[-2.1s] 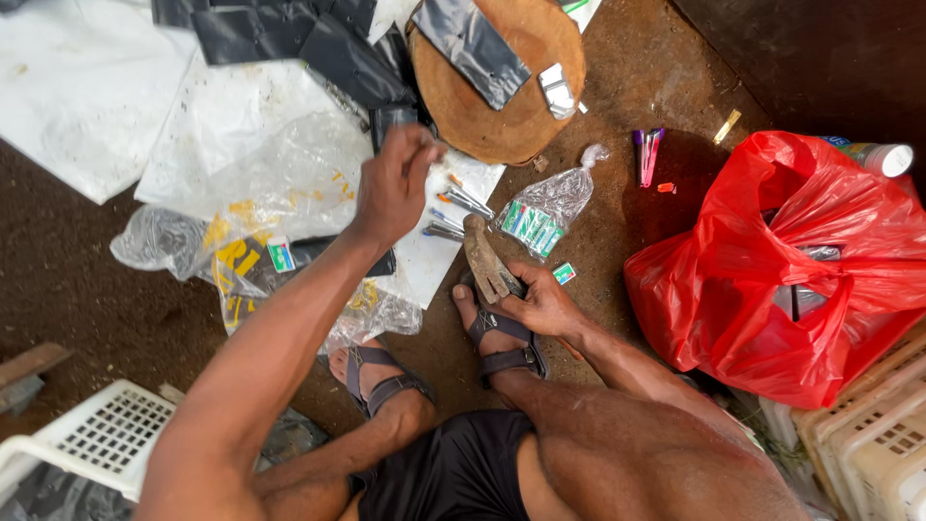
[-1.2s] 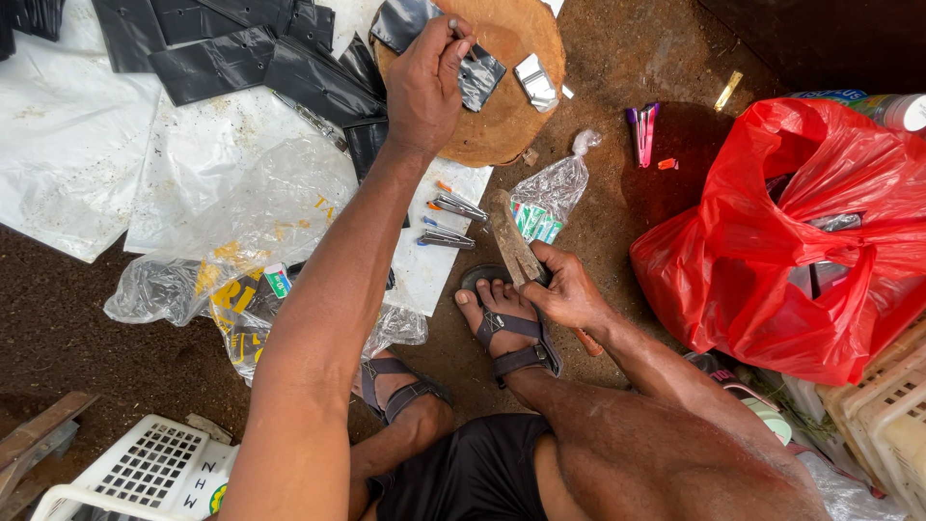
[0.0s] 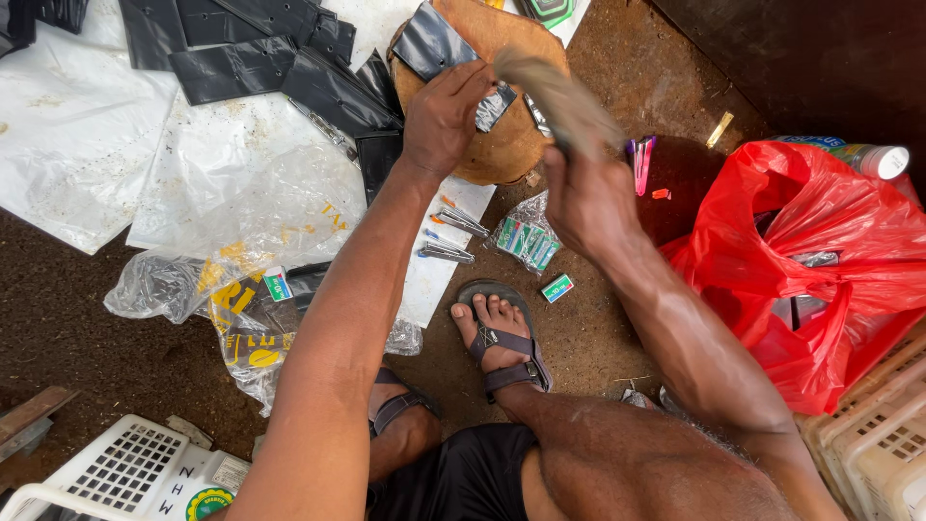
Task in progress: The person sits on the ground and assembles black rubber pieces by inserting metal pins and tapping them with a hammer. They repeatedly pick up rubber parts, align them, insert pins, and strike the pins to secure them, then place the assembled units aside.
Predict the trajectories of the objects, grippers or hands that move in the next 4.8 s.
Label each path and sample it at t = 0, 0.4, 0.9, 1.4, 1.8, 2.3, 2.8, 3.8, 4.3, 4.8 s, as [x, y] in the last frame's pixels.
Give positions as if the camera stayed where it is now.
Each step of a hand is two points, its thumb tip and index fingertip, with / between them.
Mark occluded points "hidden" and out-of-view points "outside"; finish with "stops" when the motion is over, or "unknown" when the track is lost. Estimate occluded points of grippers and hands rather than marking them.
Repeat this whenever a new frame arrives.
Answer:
claw hammer with orange grip: [570, 145] [714, 201] [587, 173] [588, 147] [553, 129] [519, 165] [499, 186] [497, 177] [506, 331] [494, 339]
metal nail: hidden hidden hidden [382, 12] [467, 127] [443, 157] [434, 167] hidden hidden hidden
flat black folded piece: [451, 65] [451, 65] [451, 65] [428, 54] [496, 188] [481, 212] [483, 218] [350, 66] stops
stack of black folded pieces: [379, 164] [379, 164] [379, 164] [379, 164] [379, 164] [379, 164] [379, 164] [366, 199] [333, 168] [369, 185]
left hand: [487, 81]/[495, 68] [480, 85]/[494, 70] [472, 93]/[490, 76] [417, 27]/[430, 25] [482, 142]/[487, 138] [441, 141]/[465, 158] [433, 156]/[453, 170] [382, 181]/[360, 192] [347, 132]/[343, 134] unknown
right hand: [558, 143]/[565, 115] [674, 201]/[682, 170] [572, 180]/[580, 156] [571, 155]/[579, 156] [520, 127]/[548, 108] [489, 163]/[511, 135] [471, 182]/[489, 155] [473, 170]/[484, 148] [489, 330]/[484, 305] [483, 343]/[476, 311]

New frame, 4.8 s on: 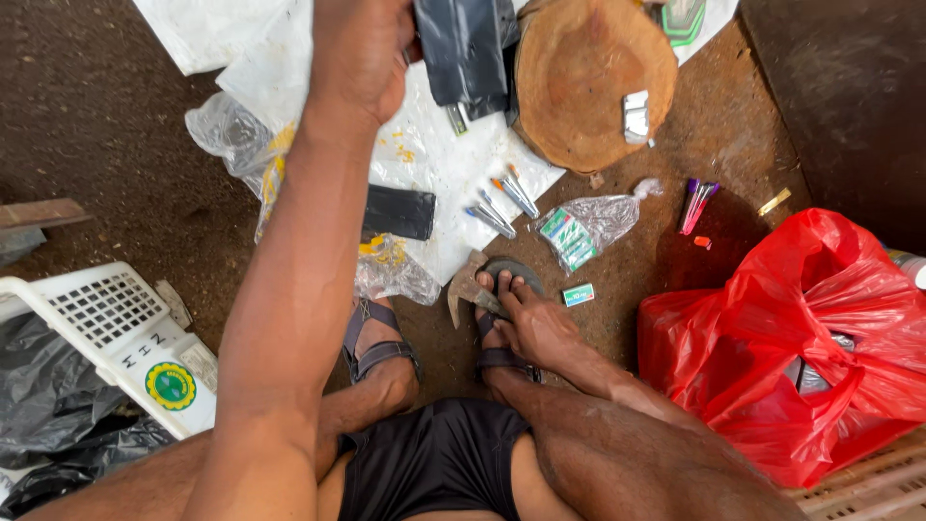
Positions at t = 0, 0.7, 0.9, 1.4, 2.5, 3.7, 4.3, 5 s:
claw hammer with orange grip: [514, 313] [548, 319] stops
stack of black folded pieces: [511, 90] [591, 123] [580, 121] [599, 126] [592, 123] [567, 130] [562, 94] [564, 118]
flat black folded piece: hidden hidden hidden hidden hidden [602, 131] [601, 92] [620, 129]
right hand: [498, 316]/[503, 283] [618, 168]/[599, 154] [602, 174]/[590, 163] [591, 168]/[598, 154] [602, 158]/[602, 154] [594, 136]/[591, 134] [604, 136]/[607, 141] [608, 153]/[592, 146]

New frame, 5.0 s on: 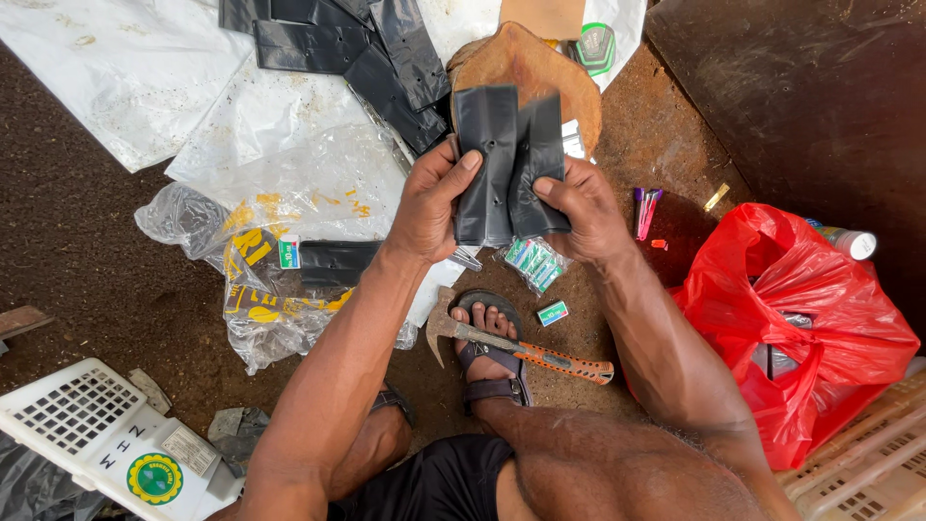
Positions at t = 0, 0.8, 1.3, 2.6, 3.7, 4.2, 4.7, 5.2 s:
stack of black folded pieces: [485, 165] [469, 144] [490, 140] [512, 140] [510, 135] [510, 132] [499, 164] [498, 188]
flat black folded piece: [540, 165] [541, 77] stops
left hand: [474, 157]/[492, 151] [480, 138]/[472, 148] [490, 135]/[480, 158] [502, 143]/[489, 164] [508, 141]/[493, 166] [514, 145]/[495, 168] [508, 176]/[497, 193] [503, 187]/[506, 201]
right hand: [534, 188]/[519, 184] [498, 184]/[500, 156] [514, 174]/[512, 156] [525, 159]/[530, 158] [508, 182]/[525, 161] [520, 154]/[530, 152] [507, 182]/[521, 188] [525, 195]/[513, 197]

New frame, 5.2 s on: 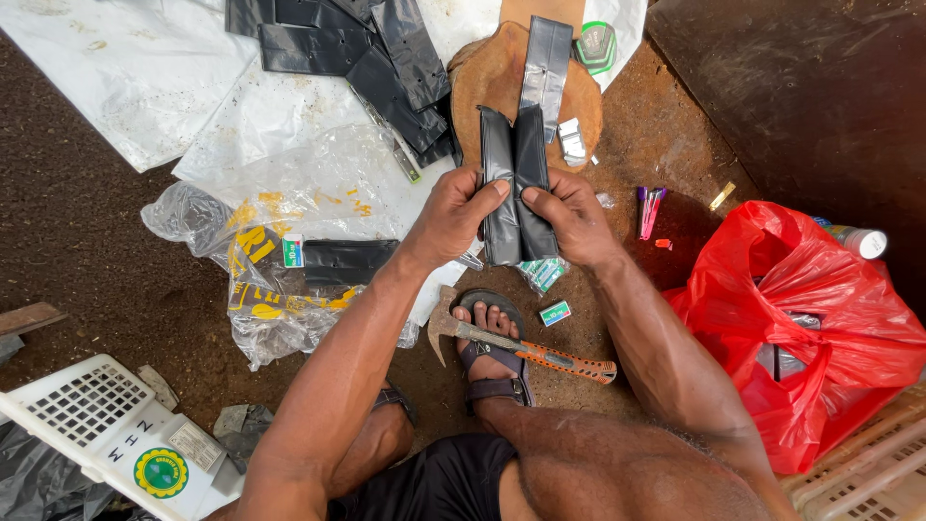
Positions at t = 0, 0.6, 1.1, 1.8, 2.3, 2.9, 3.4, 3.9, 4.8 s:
claw hammer with orange grip: [515, 346] [515, 346] [515, 346] [513, 341] [519, 340] [599, 233] [661, 230] [647, 218] [585, 162]
metal nail: hidden hidden hidden [489, 105] [498, 110] [511, 126] [514, 131] [518, 135] [475, 122]
stack of black folded pieces: [498, 185] [450, 152] [330, 115] stops
flat black folded piece: [534, 181] [546, 173] [491, 119] [482, 109] [480, 109] [480, 109] [480, 109] [480, 109] [496, 184]
left hand: [503, 184]/[506, 199] [438, 157]/[453, 158] [356, 129]/[362, 125] [499, 111]/[505, 104] [506, 116]/[510, 109] [507, 128]/[510, 127] [508, 133]/[514, 121] [509, 138]/[515, 127] [482, 140]/[501, 137]
right hand: [526, 192]/[513, 195] [554, 192]/[538, 178] [535, 128]/[531, 102] [521, 364]/[520, 333] [513, 362]/[509, 330] [578, 252]/[588, 227] [627, 238]/[631, 217] [620, 229]/[623, 217] [536, 175]/[574, 151]

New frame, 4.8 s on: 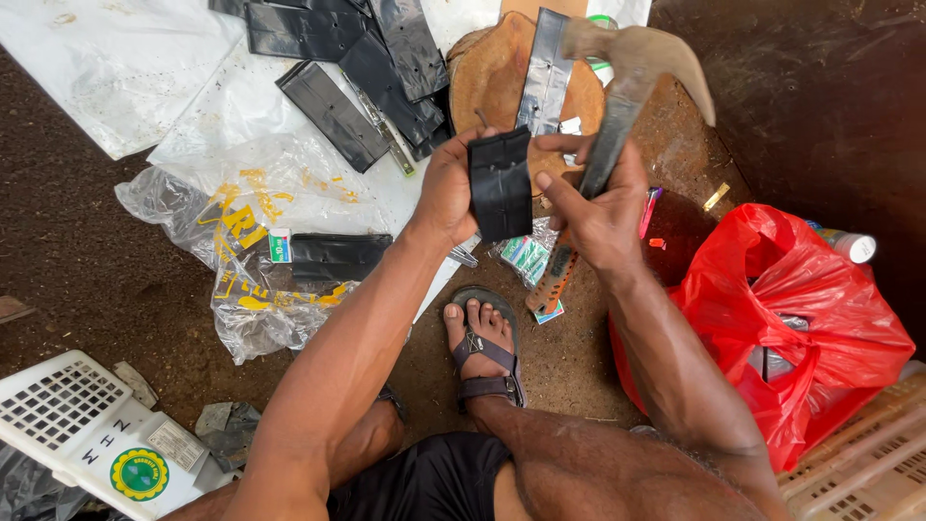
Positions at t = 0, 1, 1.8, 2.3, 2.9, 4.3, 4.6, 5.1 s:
claw hammer with orange grip: [598, 171] [623, 207] [623, 219] [622, 221] [611, 220] [579, 170] [604, 171] [624, 167]
metal nail: [482, 120] [481, 122] [529, 60] [528, 70] [534, 76] [527, 98] [515, 83] [495, 52]
flat black folded piece: [547, 74] [547, 74] [547, 74] [547, 74] [547, 74] [547, 74] [547, 74] [529, 134]
flat black folded piece: [501, 184] [526, 180] hidden hidden hidden hidden hidden hidden
left hand: [488, 139]/[507, 136] [517, 171]/[488, 149] [528, 70]/[531, 67] [531, 80]/[533, 76] [535, 87]/[537, 80] [512, 98]/[527, 94] [515, 82]/[519, 91] [506, 80]/[521, 88]
right hand: [543, 178]/[583, 156] [572, 208]/[608, 198] [575, 219]/[606, 214] [575, 220]/[603, 217] [566, 219]/[588, 216] [571, 181]/[580, 183] [586, 186]/[598, 195] [553, 185]/[596, 168]

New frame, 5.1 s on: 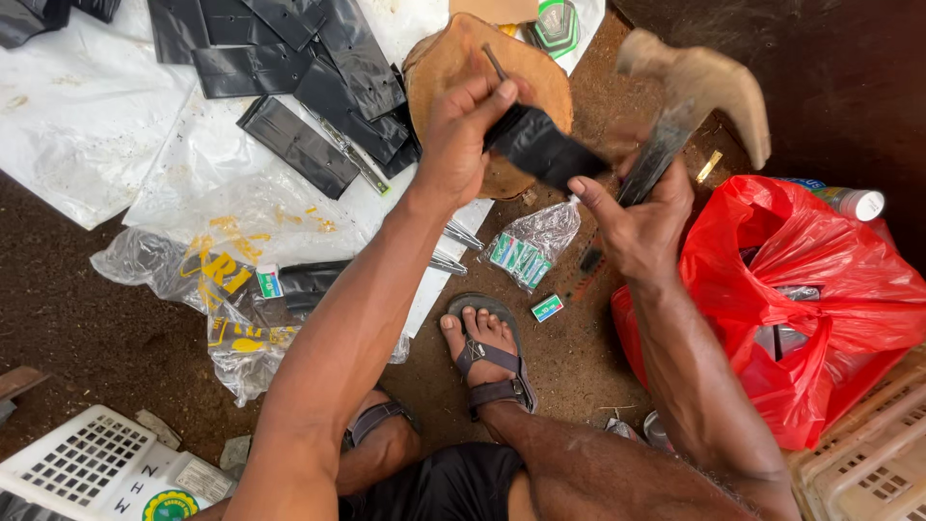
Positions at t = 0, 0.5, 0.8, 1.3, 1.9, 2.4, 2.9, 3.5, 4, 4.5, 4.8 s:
claw hammer with orange grip: [648, 166] [580, 253] [580, 233] [592, 225] [592, 229] [583, 199] [605, 202] [610, 206] [606, 208] [588, 203] [544, 213]
metal nail: [495, 64] [478, 124] [470, 156] [347, 126] [197, 88] [314, 108] [430, 128] [450, 138] [452, 150] [402, 127] [439, 76]
stack of black folded pieces: [298, 146] [298, 146] [298, 146] [298, 146] [274, 101] [490, 156] [518, 144] [533, 155] [531, 170] [507, 157] [492, 165]
flat black folded piece: [547, 148] [522, 279] [528, 254] hidden hidden hidden hidden hidden hidden hidden hidden
left hand: [510, 90]/[525, 94] [450, 161]/[463, 165] [494, 197]/[481, 189] [250, 83]/[175, 76] [294, 108]/[253, 94] [475, 133]/[474, 122] [495, 157]/[456, 143] [523, 182]/[468, 134] [506, 173]/[476, 173] [461, 139]/[429, 144] [473, 112]/[449, 106]
right hand: [572, 186]/[614, 164] [536, 262]/[562, 250] [538, 241]/[564, 233] [544, 229]/[576, 229] [547, 230]/[575, 226] [531, 206]/[555, 188] [566, 194]/[592, 188] [571, 200]/[601, 197] [573, 208]/[599, 198] [559, 199]/[578, 189] [518, 198]/[534, 192]

